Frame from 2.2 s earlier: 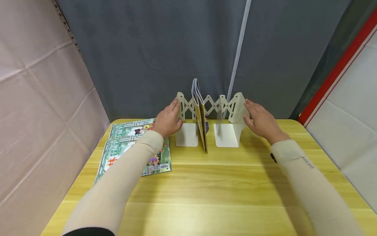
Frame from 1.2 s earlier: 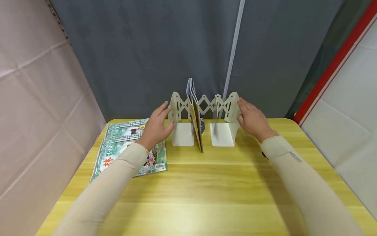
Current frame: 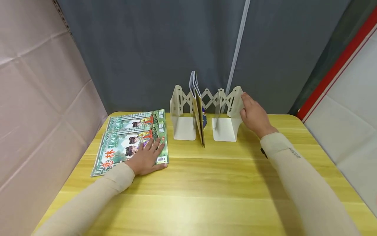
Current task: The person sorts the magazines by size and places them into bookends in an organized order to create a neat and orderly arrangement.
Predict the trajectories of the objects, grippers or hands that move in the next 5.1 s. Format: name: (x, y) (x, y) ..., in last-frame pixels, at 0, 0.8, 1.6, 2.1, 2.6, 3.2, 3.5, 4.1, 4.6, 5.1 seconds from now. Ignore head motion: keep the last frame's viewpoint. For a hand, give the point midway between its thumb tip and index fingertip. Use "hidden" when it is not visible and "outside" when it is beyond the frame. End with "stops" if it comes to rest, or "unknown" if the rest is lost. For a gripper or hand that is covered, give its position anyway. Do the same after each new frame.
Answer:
green illustrated magazine: (131, 148) (131, 148) (132, 145) (131, 145) (131, 144) (129, 143) (127, 142) (125, 140) (128, 137) (134, 134)
left hand: (164, 155) (164, 154) (163, 148) (163, 150) (161, 147) (155, 141) (151, 140) (146, 134) (145, 134) (141, 132)

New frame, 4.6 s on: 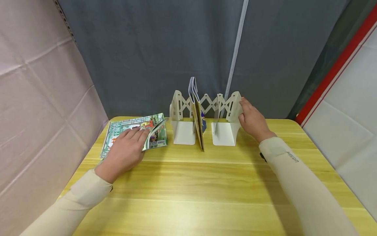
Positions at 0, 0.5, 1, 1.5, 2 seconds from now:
green illustrated magazine: (128, 141) (134, 138) (142, 132) (149, 131) (159, 131)
left hand: (145, 138) (141, 136) (137, 134) (139, 131) (149, 129)

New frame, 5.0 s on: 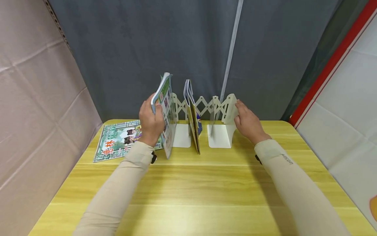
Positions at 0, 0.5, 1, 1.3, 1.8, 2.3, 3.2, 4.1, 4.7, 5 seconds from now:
left hand: (155, 98) (157, 99) (156, 107) (150, 115) (150, 130) (155, 138) (156, 145) (155, 146) (157, 142) (157, 142)

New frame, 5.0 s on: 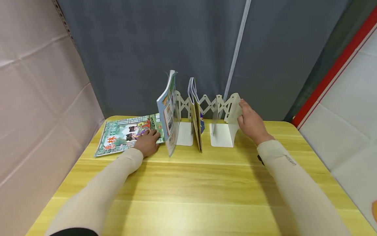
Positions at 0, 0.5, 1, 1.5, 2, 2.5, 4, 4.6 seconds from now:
green illustrated magazine: (131, 134) (131, 134) (131, 134) (129, 135) (127, 136) (125, 136) (121, 125) (122, 125)
left hand: (159, 140) (159, 139) (158, 139) (157, 139) (152, 138) (146, 135) (115, 110) (106, 116)

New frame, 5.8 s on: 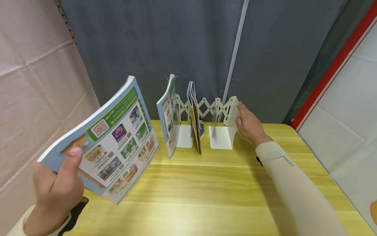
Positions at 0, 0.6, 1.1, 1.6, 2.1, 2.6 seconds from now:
green illustrated magazine: (113, 144) (144, 147) (159, 133) (166, 128) (169, 125) (170, 123)
left hand: (79, 143) (120, 146) (146, 129) (155, 122) (159, 115) (161, 111)

